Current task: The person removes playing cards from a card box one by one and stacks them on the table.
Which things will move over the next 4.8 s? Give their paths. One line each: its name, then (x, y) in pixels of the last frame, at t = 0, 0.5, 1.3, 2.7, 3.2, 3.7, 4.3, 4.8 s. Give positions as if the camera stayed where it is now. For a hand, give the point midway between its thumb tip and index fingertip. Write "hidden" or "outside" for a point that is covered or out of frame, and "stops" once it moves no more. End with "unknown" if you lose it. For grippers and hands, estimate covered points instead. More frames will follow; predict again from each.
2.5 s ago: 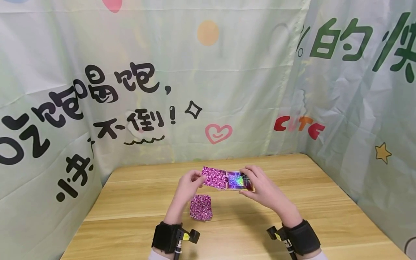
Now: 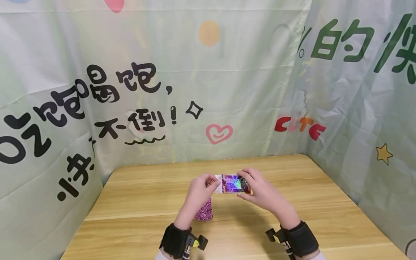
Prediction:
pink glittery playing card: hidden hidden (208, 180) (203, 208) stops
pink glittery playing card: hidden hidden hidden hidden hidden hidden (219, 182) (207, 180)
left hand: (222, 183) (223, 186) (203, 173) (204, 191) (220, 179) (225, 183) (218, 183) (201, 173)

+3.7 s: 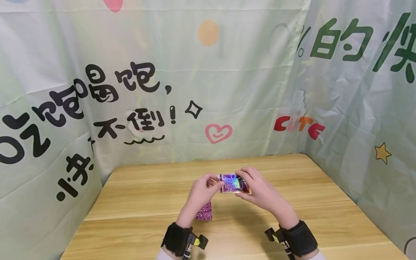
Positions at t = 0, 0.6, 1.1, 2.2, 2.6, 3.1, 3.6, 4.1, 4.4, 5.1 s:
pink glittery playing card: hidden (218, 181) (206, 180) (203, 207) stops
left hand: (225, 183) (217, 183) (200, 173) (202, 196) (203, 191) (215, 178) (225, 184) (222, 184) (215, 180) (214, 182)

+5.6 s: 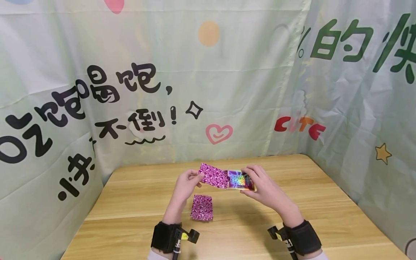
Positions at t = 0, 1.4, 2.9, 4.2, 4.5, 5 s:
pink glittery playing card: (214, 176) (203, 208) (202, 208) (202, 208) (202, 208) hidden
pink glittery playing card: hidden hidden (220, 182) (213, 179) (201, 181) (201, 201)
left hand: (206, 176) (203, 194) (222, 185) (208, 182) (201, 176) (203, 195)

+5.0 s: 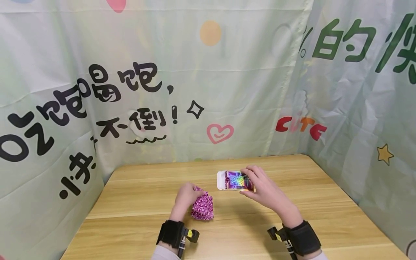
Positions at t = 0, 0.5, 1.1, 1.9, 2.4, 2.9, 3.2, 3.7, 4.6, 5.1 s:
pink glittery playing card: hidden hidden hidden hidden (217, 179) (206, 179) (202, 194) (203, 206) stops
left hand: (204, 195) (202, 197) (214, 179) (226, 187) (213, 181) (200, 174) (203, 186) (203, 201) (220, 179) (226, 184)

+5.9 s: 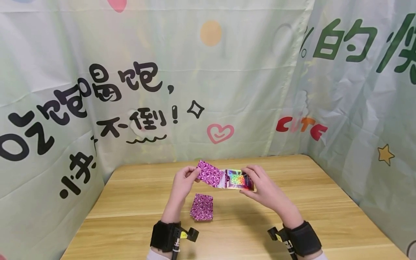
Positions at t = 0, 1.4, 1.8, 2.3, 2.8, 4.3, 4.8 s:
pink glittery playing card: (210, 174) (204, 208) (204, 208) (204, 208) (204, 208) hidden hidden
pink glittery playing card: hidden hidden hidden (221, 180) (215, 173) (203, 209) (203, 209)
left hand: (204, 171) (211, 180) (225, 180) (225, 184) (207, 170) (205, 188) (217, 177)

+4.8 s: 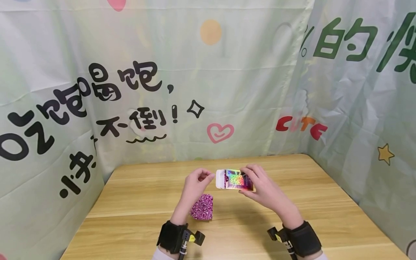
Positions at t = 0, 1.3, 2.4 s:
pink glittery playing card: hidden (220, 181) (202, 193)
left hand: (217, 176) (224, 187) (202, 185)

